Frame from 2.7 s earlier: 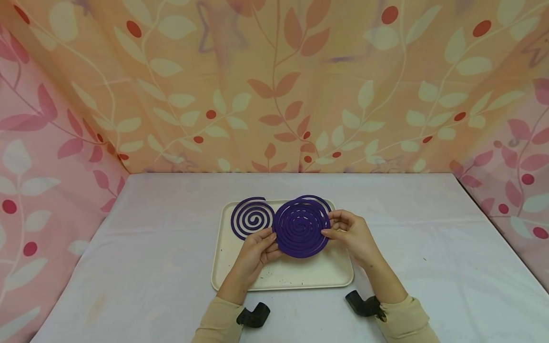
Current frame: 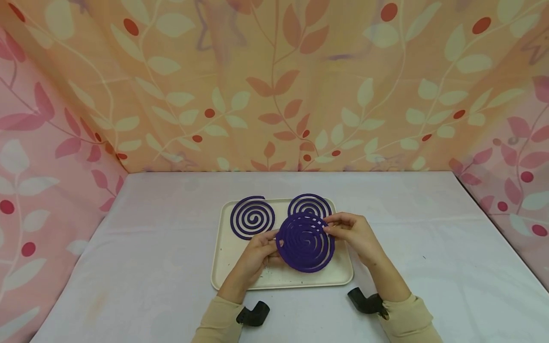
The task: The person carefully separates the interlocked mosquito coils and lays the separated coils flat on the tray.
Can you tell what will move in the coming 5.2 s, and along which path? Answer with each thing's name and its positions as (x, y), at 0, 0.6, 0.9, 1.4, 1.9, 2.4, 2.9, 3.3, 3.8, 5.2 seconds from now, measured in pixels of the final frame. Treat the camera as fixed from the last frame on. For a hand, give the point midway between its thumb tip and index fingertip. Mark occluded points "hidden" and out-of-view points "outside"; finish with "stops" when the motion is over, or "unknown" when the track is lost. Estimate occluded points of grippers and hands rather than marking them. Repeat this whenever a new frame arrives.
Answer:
purple spiral mosquito coil: (305, 241) (308, 251) (308, 250) (301, 234) (297, 224) (294, 223) (295, 221) (295, 222) (275, 224) (252, 246)
purple spiral mosquito coil: (307, 243) (311, 254) (310, 252) (304, 236) (300, 225) (299, 223) (301, 222) (303, 223) (313, 222) (319, 239)
left hand: (287, 240) (292, 244) (291, 242) (283, 232) (278, 227) (275, 224) (273, 223) (272, 224) (253, 225) (228, 246)
right hand: (323, 228) (320, 233) (321, 233) (320, 237) (315, 237) (314, 236) (318, 234) (323, 231) (333, 231) (339, 245)

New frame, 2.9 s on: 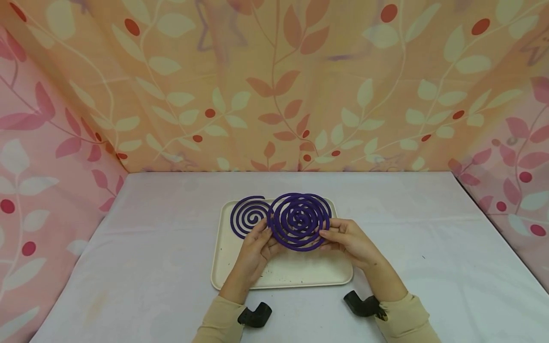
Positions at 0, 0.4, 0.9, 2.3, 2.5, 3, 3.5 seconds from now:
purple spiral mosquito coil: (295, 221) (296, 222) (275, 224) (252, 245) (251, 248) (252, 257) (251, 259)
purple spiral mosquito coil: (301, 222) (303, 223) (313, 221) (319, 239) (318, 243) (315, 251) (314, 254)
left hand: (273, 223) (272, 223) (254, 225) (228, 245) (229, 248) (233, 254) (230, 260)
right hand: (318, 234) (323, 231) (333, 231) (339, 245) (338, 247) (335, 254) (333, 255)

